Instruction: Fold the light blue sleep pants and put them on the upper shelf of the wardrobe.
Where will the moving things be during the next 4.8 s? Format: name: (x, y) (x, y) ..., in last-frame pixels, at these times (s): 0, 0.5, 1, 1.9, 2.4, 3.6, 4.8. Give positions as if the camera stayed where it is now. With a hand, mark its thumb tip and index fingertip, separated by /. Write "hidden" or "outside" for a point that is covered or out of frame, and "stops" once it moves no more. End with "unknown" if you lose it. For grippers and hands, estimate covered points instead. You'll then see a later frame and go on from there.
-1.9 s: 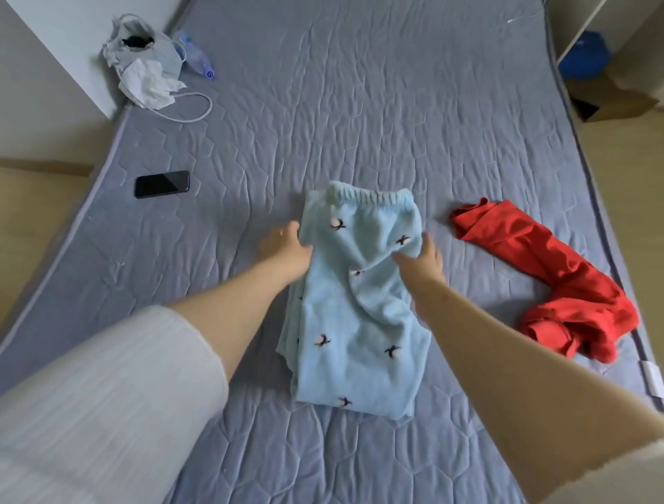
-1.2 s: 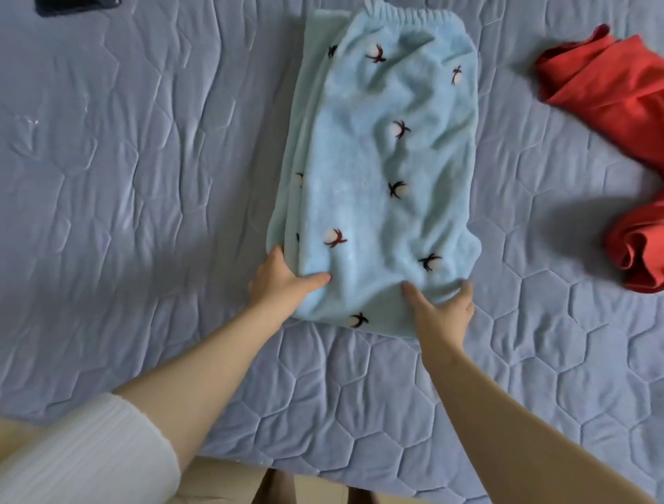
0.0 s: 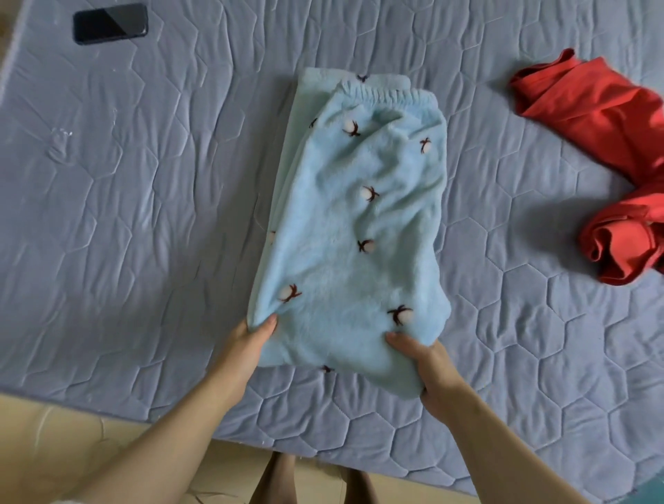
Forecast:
light blue sleep pants: (355, 231) (345, 303) (348, 305) (339, 265) (339, 259) (346, 293) (339, 317)
left hand: (274, 315)/(279, 308) (285, 359)/(267, 347) (319, 224)/(301, 187) (308, 456)/(310, 394) (290, 382)/(316, 361) (316, 304)/(314, 258) (287, 288)/(278, 252)
right hand: (382, 336)/(383, 318) (404, 379)/(414, 379) (401, 243)/(406, 234) (333, 471)/(347, 399) (361, 394)/(343, 370) (353, 301)/(370, 256) (383, 289)/(389, 263)

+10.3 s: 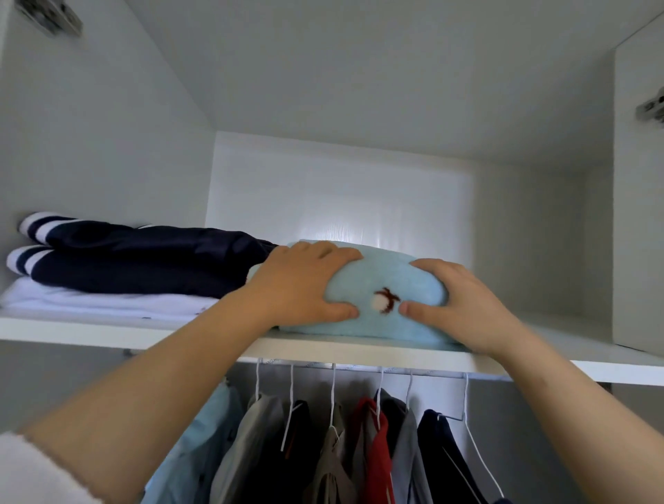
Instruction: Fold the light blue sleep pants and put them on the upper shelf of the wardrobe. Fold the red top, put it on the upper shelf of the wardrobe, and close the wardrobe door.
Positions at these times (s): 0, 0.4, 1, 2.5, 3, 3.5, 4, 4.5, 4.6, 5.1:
light blue sleep pants: (368, 293) (353, 291) (325, 291) hidden hidden hidden hidden hidden hidden hidden
left hand: (361, 307)/(363, 246) (349, 310)/(349, 253) (416, 374)/(423, 330) unknown
right hand: (396, 306)/(401, 262) (388, 307)/(392, 266) (448, 377)/(459, 326) unknown

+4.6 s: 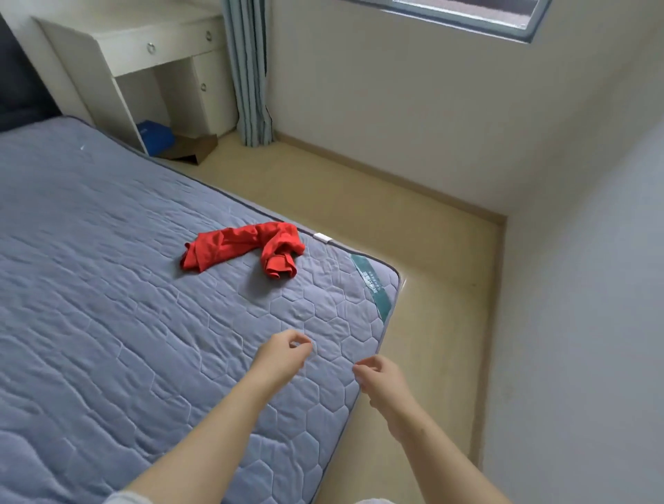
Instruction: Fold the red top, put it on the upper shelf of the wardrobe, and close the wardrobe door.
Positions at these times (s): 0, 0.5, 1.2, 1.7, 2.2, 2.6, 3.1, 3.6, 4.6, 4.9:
red polo top: (249, 241) (249, 241) (249, 241) (258, 262) (215, 347) (205, 380) (205, 323) (198, 321) (222, 315) (218, 324)
left hand: (308, 346)/(313, 346) (271, 279)/(276, 275) (279, 261)/(272, 268) (246, 274)/(246, 268) (190, 317)/(190, 306) (157, 315)/(164, 306) (164, 324)/(159, 325) (89, 301)/(88, 274) (200, 269)/(187, 257) (160, 280)/(166, 277)
right hand: (353, 367)/(351, 368) (312, 274)/(310, 271) (312, 268)/(311, 268) (300, 269)/(298, 268) (229, 310)/(225, 303) (185, 312)/(196, 298) (158, 264)/(159, 254) (176, 279)/(168, 265) (169, 214)/(185, 231) (201, 269)/(182, 272)

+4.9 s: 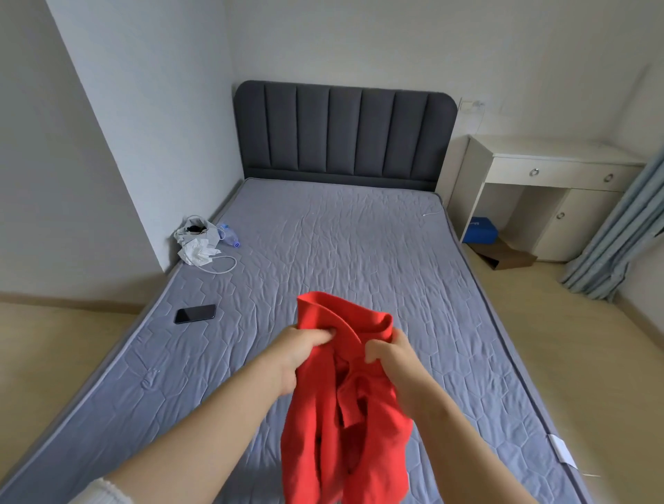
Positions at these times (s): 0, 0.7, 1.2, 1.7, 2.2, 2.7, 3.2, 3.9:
red polo top: (344, 405) (328, 392) (339, 434) (334, 352) (329, 389) (323, 403) (326, 411) (329, 412)
left hand: (338, 337)/(341, 339) (314, 332)/(321, 337) (307, 398)/(314, 374) (326, 280)/(315, 261) (316, 424)/(314, 413) outside outside outside
right hand: (361, 358)/(353, 346) (375, 312)/(363, 314) (379, 396)/(377, 389) (366, 276)/(373, 259) (353, 425)/(356, 406) (360, 497)/(366, 495) (414, 501)/outside outside

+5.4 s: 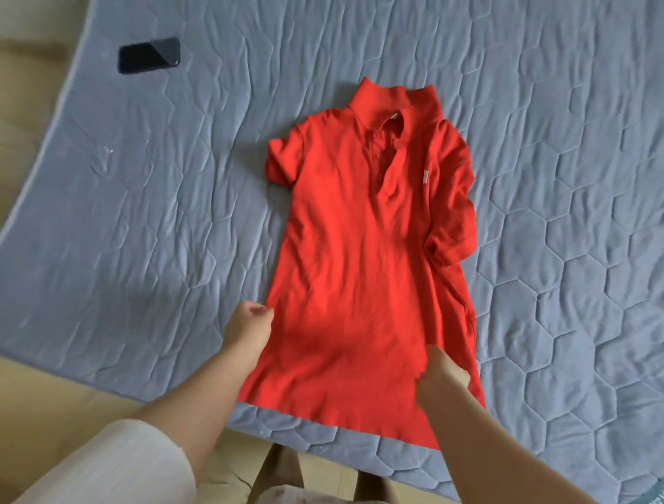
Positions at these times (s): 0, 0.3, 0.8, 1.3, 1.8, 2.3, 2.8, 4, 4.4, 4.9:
red polo top: (365, 270) (365, 270) (362, 240) (366, 239) (363, 236) (364, 237) (362, 243) (379, 255) stops
left hand: (270, 306)/(268, 309) (272, 229)/(277, 233) (275, 155)/(273, 155) (283, 152)/(290, 161) (257, 179)/(257, 189) (260, 178)/(258, 165) (235, 176)/(233, 178) (390, 247)/(389, 219) (409, 174)/(408, 179) (438, 178)/(449, 164)
right hand: (426, 347)/(432, 356) (367, 263)/(369, 263) (355, 256)/(359, 246) (355, 251)/(363, 245) (356, 250)/(361, 243) (356, 249)/(362, 244) (346, 250)/(362, 238) (533, 214)/(550, 191) (439, 226)/(462, 181) (480, 235)/(485, 212)

